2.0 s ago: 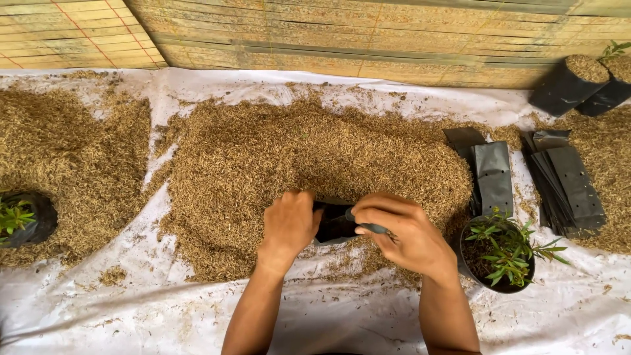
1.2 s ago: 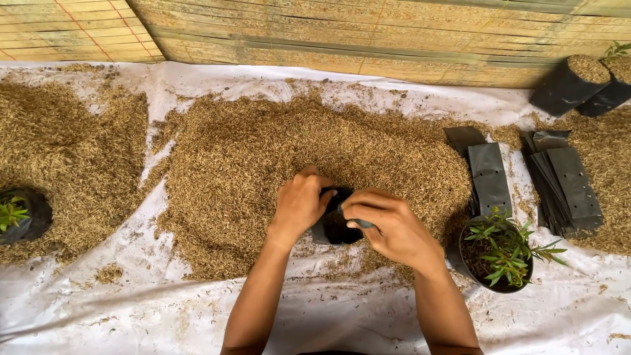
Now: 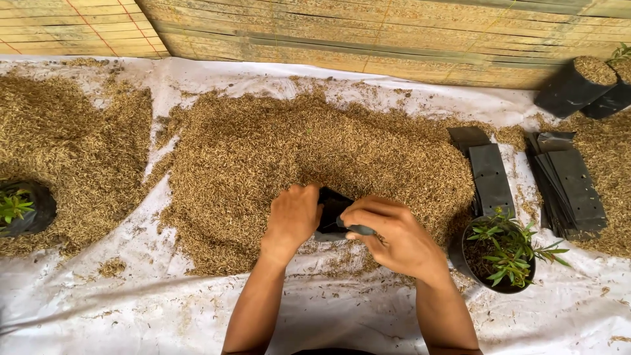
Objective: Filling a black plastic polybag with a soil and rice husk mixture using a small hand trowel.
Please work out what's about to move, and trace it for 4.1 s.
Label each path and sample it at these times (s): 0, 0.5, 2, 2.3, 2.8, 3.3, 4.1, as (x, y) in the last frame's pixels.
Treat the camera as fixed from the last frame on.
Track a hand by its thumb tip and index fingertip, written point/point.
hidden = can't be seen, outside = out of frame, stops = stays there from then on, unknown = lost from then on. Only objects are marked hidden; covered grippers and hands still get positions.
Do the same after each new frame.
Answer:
small dark hand trowel: (342, 222) (353, 221) (339, 211) (350, 209) (357, 214) (351, 227) (335, 214)
left hand: (318, 212)/(313, 201) (320, 208)/(315, 197) (322, 201)/(330, 201) (325, 202)/(330, 198) (327, 198)/(329, 194) (328, 199)/(333, 196) (325, 198)/(333, 187)
right hand: (359, 231)/(342, 229) (370, 233)/(349, 228) (356, 221)/(338, 222) (366, 221)/(347, 222) (375, 227)/(356, 224) (369, 237)/(349, 234) (354, 224)/(330, 219)

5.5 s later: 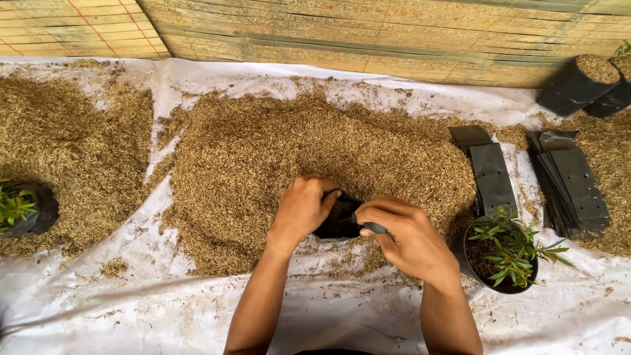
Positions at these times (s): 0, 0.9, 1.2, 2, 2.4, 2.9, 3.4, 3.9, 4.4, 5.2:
small dark hand trowel: (356, 218) (342, 220) (335, 215) (349, 218) (473, 165) (401, 165) (422, 152) (390, 157) (379, 153) (415, 196)
left hand: (334, 197)/(338, 191) (330, 203)/(332, 199) (318, 204)/(323, 201) (330, 200)/(332, 198) (334, 193)/(332, 185) (332, 196)/(331, 190) (332, 196)/(330, 190) (330, 195)/(330, 190) (328, 196)/(327, 190) (331, 200)/(331, 195)
right hand: (375, 230)/(354, 227) (361, 234)/(339, 228) (354, 227)/(334, 224) (366, 231)/(349, 231) (466, 161)/(477, 161) (409, 163)/(398, 158) (424, 153)/(423, 152) (390, 155)/(394, 152) (391, 152)/(399, 148) (432, 211)/(431, 202)

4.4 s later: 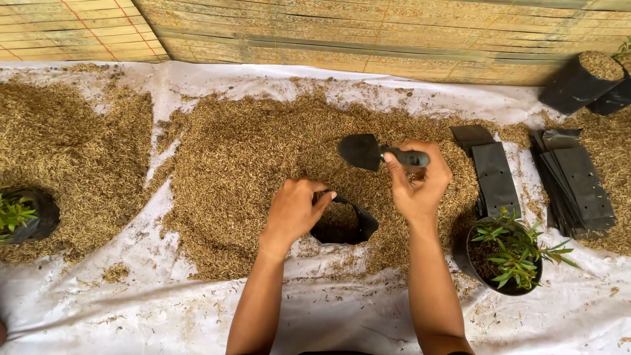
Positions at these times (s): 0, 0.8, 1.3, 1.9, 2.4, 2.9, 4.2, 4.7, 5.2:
small dark hand trowel: (382, 155) (419, 198) (368, 176) (363, 173) (358, 171) (392, 185) (373, 216) (359, 211) (356, 216)
right hand: (393, 154)/(402, 150) (435, 213)/(434, 204) (374, 188)/(376, 180) (366, 180)/(371, 173) (358, 178)/(364, 173) (407, 191)/(415, 190) (380, 226)/(389, 223) (360, 218)/(362, 204) (352, 217)/(357, 213)

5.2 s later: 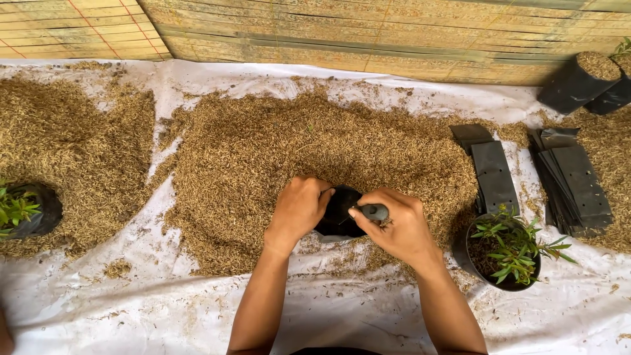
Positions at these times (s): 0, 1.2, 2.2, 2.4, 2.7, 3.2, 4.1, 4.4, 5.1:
small dark hand trowel: (357, 210) (367, 204) (362, 206) (358, 210) (364, 215) (360, 209) (362, 201) (358, 208) (410, 162)
left hand: (329, 196)/(333, 199) (339, 197)/(343, 197) (333, 194)/(338, 193) (334, 195)/(339, 193) (335, 194)/(339, 191) (335, 195)/(339, 192) (334, 194)/(338, 190) (335, 195)/(339, 191) (312, 178)/(313, 169)
right hand: (353, 211)/(358, 207) (366, 209)/(369, 208) (359, 200)/(364, 205) (355, 207)/(361, 210) (362, 213)/(368, 217) (354, 208)/(362, 212) (353, 197)/(368, 210) (348, 205)/(365, 218) (412, 158)/(423, 157)

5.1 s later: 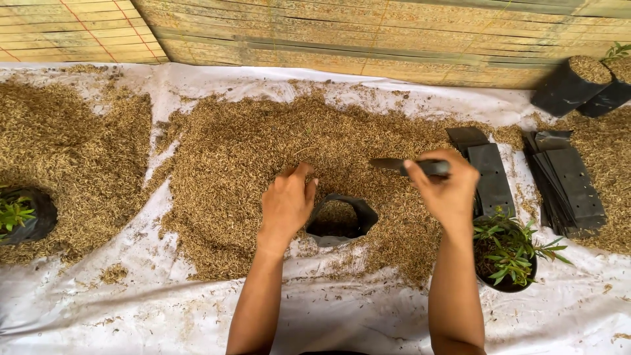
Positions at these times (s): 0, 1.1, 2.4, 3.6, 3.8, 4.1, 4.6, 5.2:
small dark hand trowel: (408, 167) (371, 155) (376, 167) (376, 221) (373, 219) (372, 216) (375, 216) (368, 211)
left hand: (310, 183)/(311, 173) (322, 189)/(318, 179) (323, 191)/(320, 180) (330, 201)/(331, 198) (330, 209)/(332, 200) (331, 208)/(335, 204) stops
right hand: (410, 162)/(421, 161) (380, 164)/(375, 155) (376, 175)/(380, 168) (390, 226)/(390, 220) (384, 227)/(385, 220) (379, 225)/(382, 220) (385, 224)/(388, 218) (366, 211)/(374, 207)

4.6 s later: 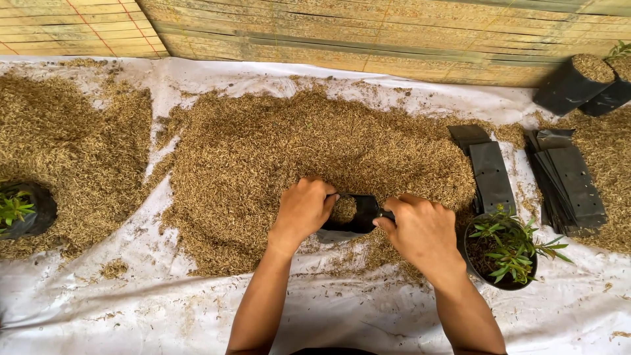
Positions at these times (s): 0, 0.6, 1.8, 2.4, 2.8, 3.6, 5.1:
small dark hand trowel: (376, 212) (369, 207) (368, 207) (356, 208) (352, 222) (357, 210) (365, 210)
left hand: (330, 203)/(334, 203) (328, 201)/(332, 203) (324, 196)/(330, 196) (332, 192)/(333, 201) (331, 193)/(332, 202) (331, 194)/(333, 200) (356, 198)/(364, 200)
right hand: (385, 220)/(389, 214) (367, 207)/(375, 203) (387, 217)/(364, 212) (375, 219)/(353, 215) (372, 231)/(350, 231) (376, 222)/(352, 221) (385, 220)/(362, 219)

